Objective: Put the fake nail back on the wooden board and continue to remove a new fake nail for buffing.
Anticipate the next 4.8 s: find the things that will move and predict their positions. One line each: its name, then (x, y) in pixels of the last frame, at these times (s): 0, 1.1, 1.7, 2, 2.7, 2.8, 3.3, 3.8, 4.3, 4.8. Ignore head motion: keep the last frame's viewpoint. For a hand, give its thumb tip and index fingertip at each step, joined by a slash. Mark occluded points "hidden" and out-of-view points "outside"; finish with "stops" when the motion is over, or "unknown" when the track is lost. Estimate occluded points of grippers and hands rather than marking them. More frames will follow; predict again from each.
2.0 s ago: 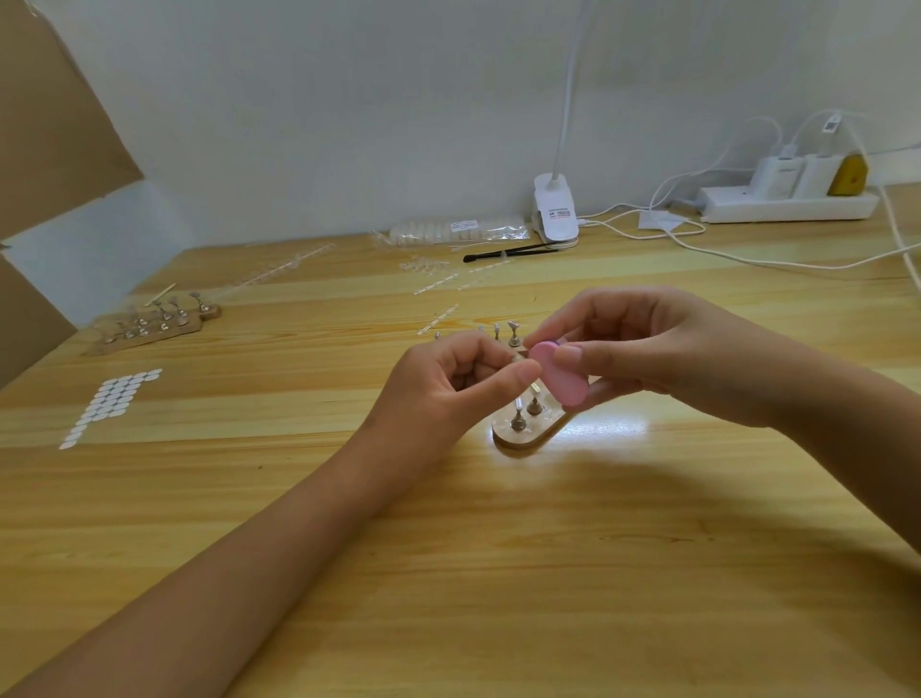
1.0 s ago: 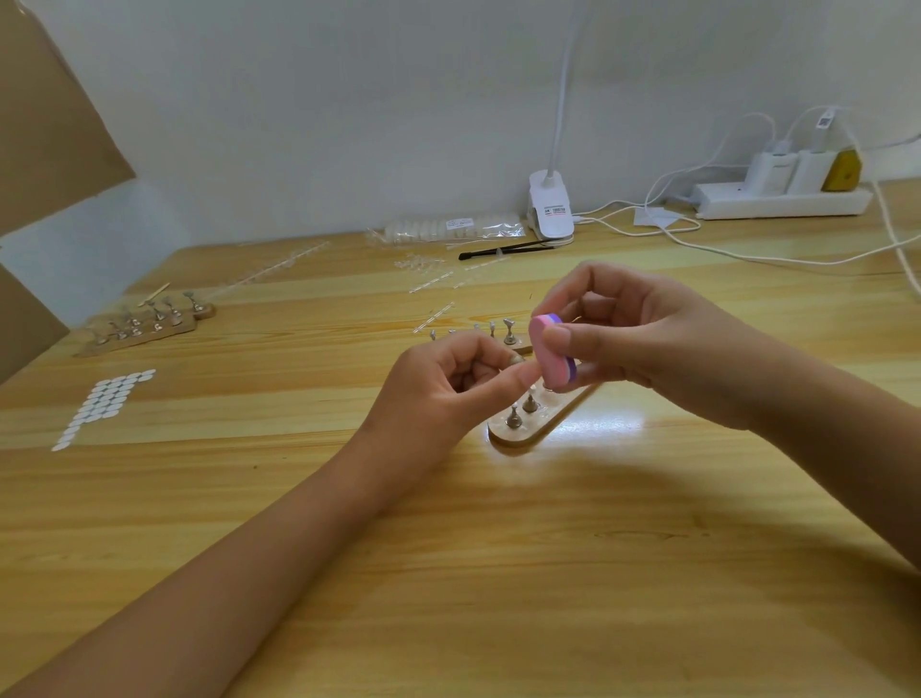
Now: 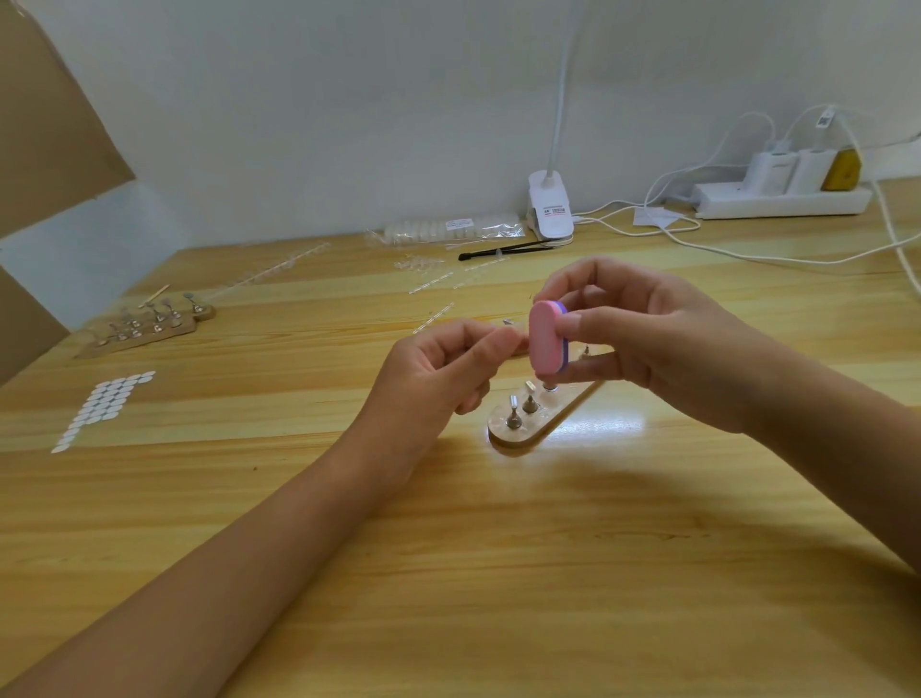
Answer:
pink and purple nail buffer: (548, 338) (537, 315) (536, 353) (543, 345) (554, 375) (542, 360) (535, 375) (535, 335) (557, 362) (529, 343)
left hand: (515, 331)/(536, 357) (512, 330)/(517, 357) (518, 344)/(518, 367) (535, 363)/(516, 383) (531, 365)/(518, 386) (536, 376)/(521, 393) (513, 339)/(507, 369) (511, 349)/(501, 373) (514, 343)/(506, 371) (503, 339)/(504, 369)
right hand: (557, 324)/(538, 310) (555, 312)/(549, 296) (546, 336)/(519, 324) (553, 332)/(532, 322) (547, 352)/(524, 348) (543, 343)/(522, 339) (545, 357)/(534, 346) (551, 319)/(547, 311) (557, 342)/(554, 335) (547, 335)/(545, 318)

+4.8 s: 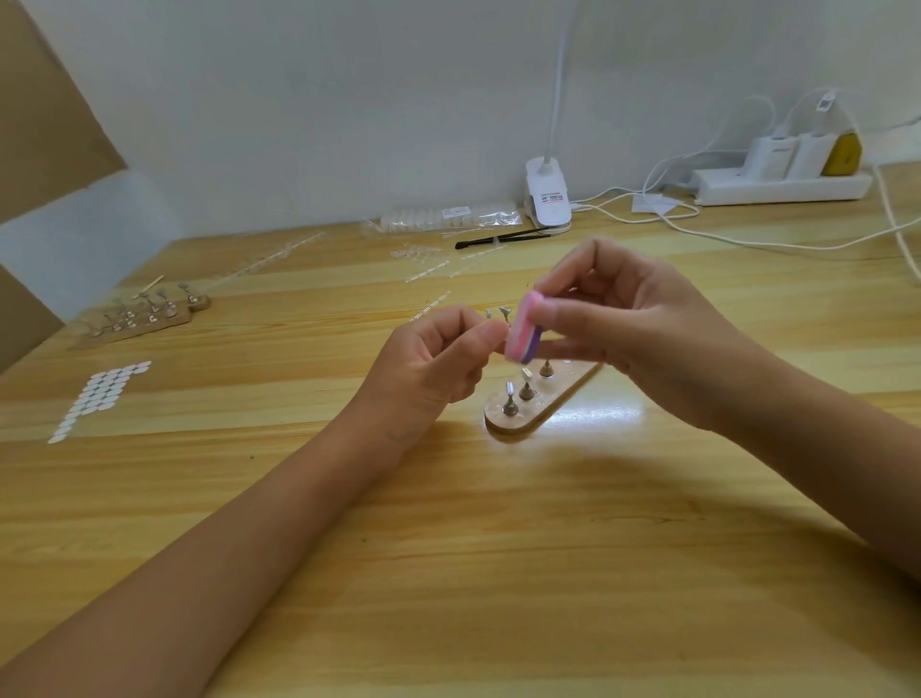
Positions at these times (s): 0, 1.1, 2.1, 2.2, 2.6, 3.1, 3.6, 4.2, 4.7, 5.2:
pink and purple nail buffer: (525, 328) (545, 293) (678, 303) stops
metal stand with fake nail: hidden (510, 346) (500, 330) (502, 331) (582, 298) (561, 347) stops
metal stand with fake nail: (582, 338) (582, 338) (582, 338) (582, 338) (582, 338) (582, 338) (587, 339) (527, 349) stops
left hand: (499, 325)/(500, 355) (530, 347)/(501, 369) (519, 341)/(517, 393) (517, 335)/(516, 391) (471, 277)/(501, 362) (471, 292)/(502, 364) (480, 296)/(505, 368) (517, 327)/(534, 361) (532, 344)/(537, 358) (528, 340)/(542, 354)
right hand: (542, 319)/(541, 303) (564, 281)/(564, 273) (514, 382)/(504, 350) (517, 376)/(506, 349) (588, 308)/(570, 289) (572, 359)/(546, 317) (584, 350)/(591, 348) (519, 365)/(519, 354) (517, 357)/(505, 333) (517, 354)/(520, 342)

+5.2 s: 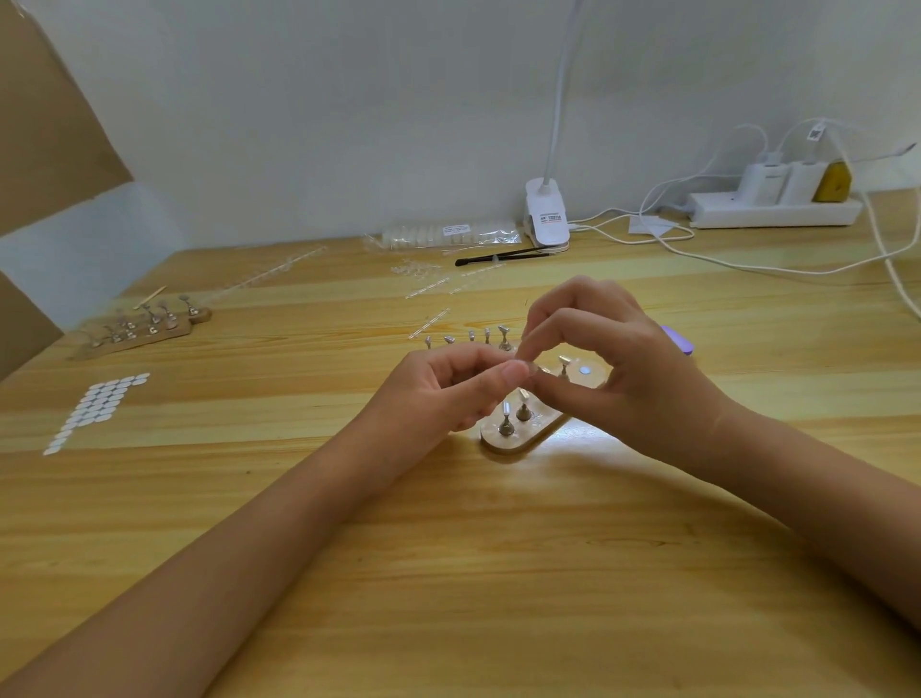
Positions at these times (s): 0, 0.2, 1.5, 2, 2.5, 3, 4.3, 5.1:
pink and purple nail buffer: (676, 340) (676, 340) (514, 380) (526, 358) (511, 366) (534, 344) (528, 354) (541, 383)
metal stand with fake nail: (528, 368) (518, 350) hidden hidden hidden hidden hidden (512, 364)
left hand: (525, 362)/(540, 375) (518, 356)/(530, 362) (508, 348)/(514, 357) (509, 357)/(515, 359) (496, 337)/(503, 343) (511, 355)/(513, 355) (514, 359)/(517, 352) (522, 374)/(524, 368)
right hand: (514, 374)/(518, 363) (587, 329)/(571, 294) (539, 367)/(508, 357) (550, 344)/(519, 340) (529, 349)/(505, 344) (549, 332)/(528, 325) (543, 342)/(526, 330) (543, 358)/(521, 357)

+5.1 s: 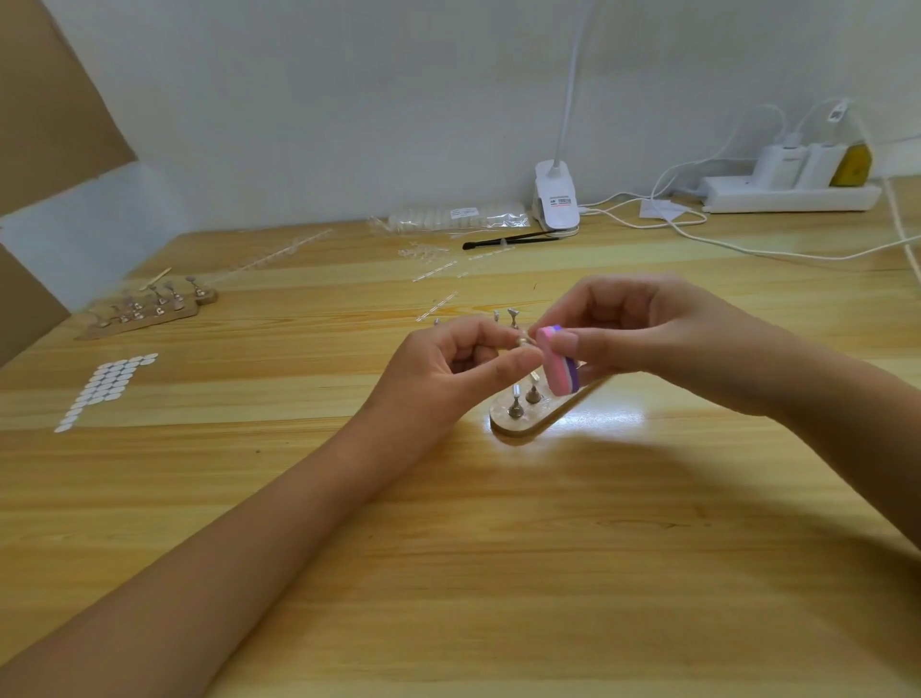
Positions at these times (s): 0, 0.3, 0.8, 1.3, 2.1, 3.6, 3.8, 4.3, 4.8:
pink and purple nail buffer: (558, 360) (550, 362) (548, 344) (554, 348) (561, 384) (540, 349) (529, 355) (525, 323) (528, 308)
metal stand with fake nail: (527, 343) (524, 335) (519, 321) (523, 331) (528, 344) (515, 317) (510, 311) (502, 305) (500, 298)
left hand: (534, 354)/(536, 349) (525, 335)/(530, 341) (521, 325)/(534, 329) (525, 340)/(538, 338) (531, 349)/(546, 340) (510, 324)/(522, 318) (505, 315)/(518, 309) (503, 311)/(516, 311) (495, 305)/(509, 303)
right hand: (556, 338)/(533, 338) (554, 343)/(535, 337) (564, 333)/(540, 324) (565, 331)/(540, 324) (567, 362)/(542, 356) (563, 327)/(532, 319) (552, 330)/(526, 326) (554, 309)/(523, 297) (553, 304)/(524, 296)

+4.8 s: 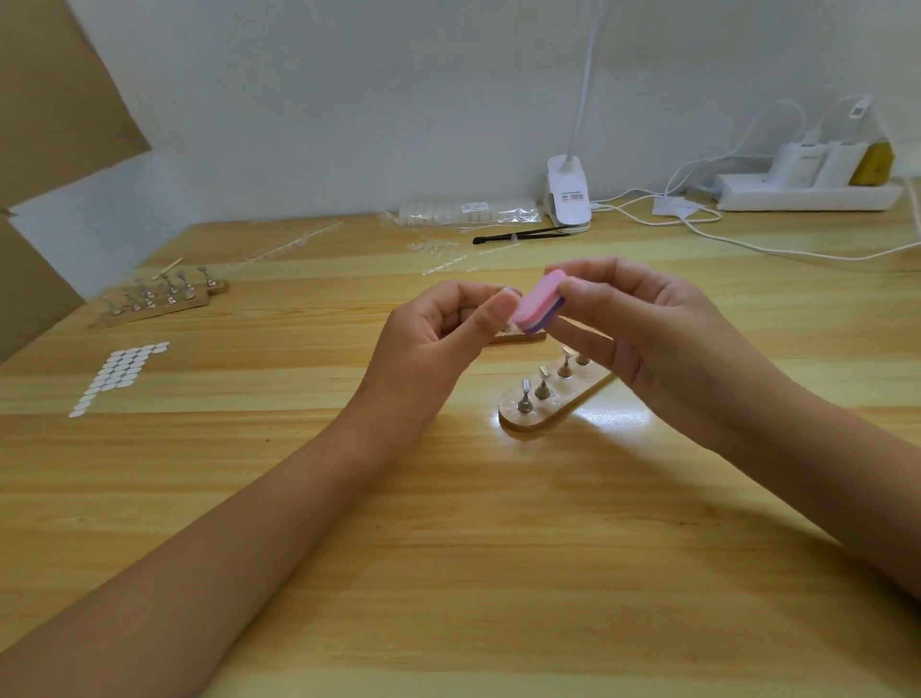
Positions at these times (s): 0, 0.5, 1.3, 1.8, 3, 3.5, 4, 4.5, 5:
pink and purple nail buffer: (541, 302) (547, 291) (537, 310) (526, 336) (523, 334) (566, 299) (551, 335) (567, 349) (550, 348)
metal stand with fake nail: (512, 292) (511, 292) (511, 297) (511, 297) (513, 300) (528, 305) (527, 313) (545, 344) (533, 322)
left hand: (507, 298)/(521, 297) (503, 298)/(513, 295) (508, 300)/(515, 303) (508, 300)/(518, 302) (507, 298)/(521, 304) (517, 310)/(533, 307) (526, 319)/(539, 316) (550, 352)/(557, 343) (530, 323)/(539, 325)
right hand: (566, 298)/(537, 290) (579, 280)/(557, 266) (561, 302)/(544, 290) (552, 314)/(533, 305) (556, 315)/(536, 303) (584, 280)/(561, 260) (569, 314)/(537, 300) (572, 326)/(537, 312) (563, 329)/(535, 316)

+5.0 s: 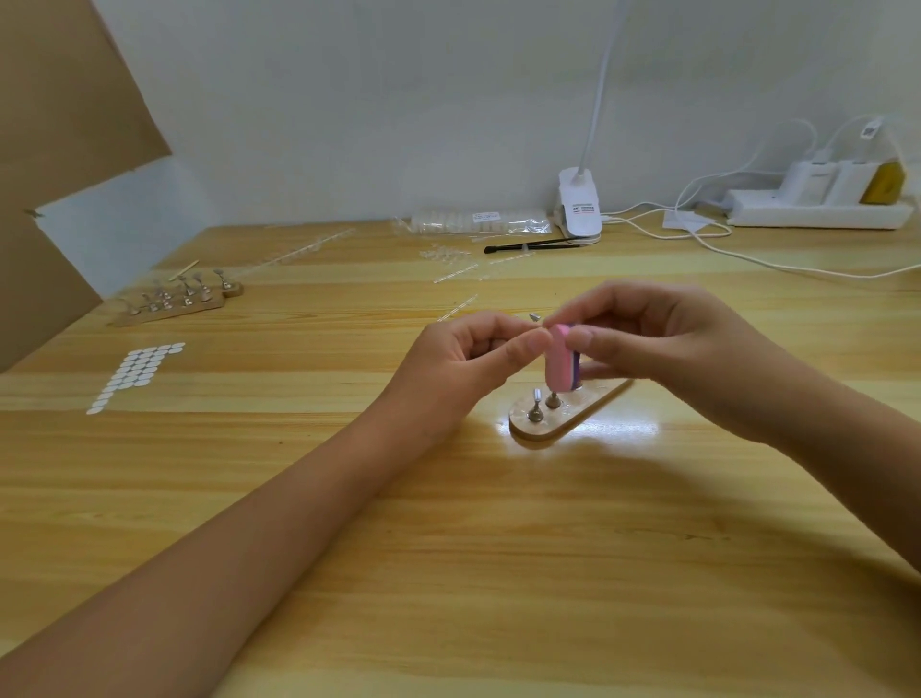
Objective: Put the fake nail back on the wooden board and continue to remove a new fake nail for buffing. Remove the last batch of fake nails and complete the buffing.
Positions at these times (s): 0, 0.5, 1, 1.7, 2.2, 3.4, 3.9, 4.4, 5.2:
pink and purple nail buffer: (563, 358) (564, 308) (566, 303) (667, 319) (716, 327) (716, 327) (716, 327) (716, 327) hidden
rounded wooden nail board: (568, 403) (568, 403) (568, 403) (568, 403) (568, 403) (566, 400) (591, 316) hidden hidden
metal stand with fake nail: (595, 366) (595, 366) (595, 366) (595, 366) (595, 366) (595, 366) (625, 302) hidden hidden
metal stand with fake nail: (545, 332) (534, 311) (532, 318) (529, 327) (545, 351) (619, 366) (659, 297) hidden hidden
left hand: (544, 334)/(552, 336) (526, 308)/(541, 315) (523, 306)/(540, 314) (550, 314)/(554, 343) (557, 334)/(561, 370) (376, 230)/(432, 255) (407, 269)/(440, 283) unknown
right hand: (578, 341)/(549, 327) (596, 298)/(576, 286) (598, 298)/(589, 287) (595, 331)/(586, 292) (558, 369)/(547, 346) (613, 401)/(597, 356) (643, 352)/(623, 297) unknown

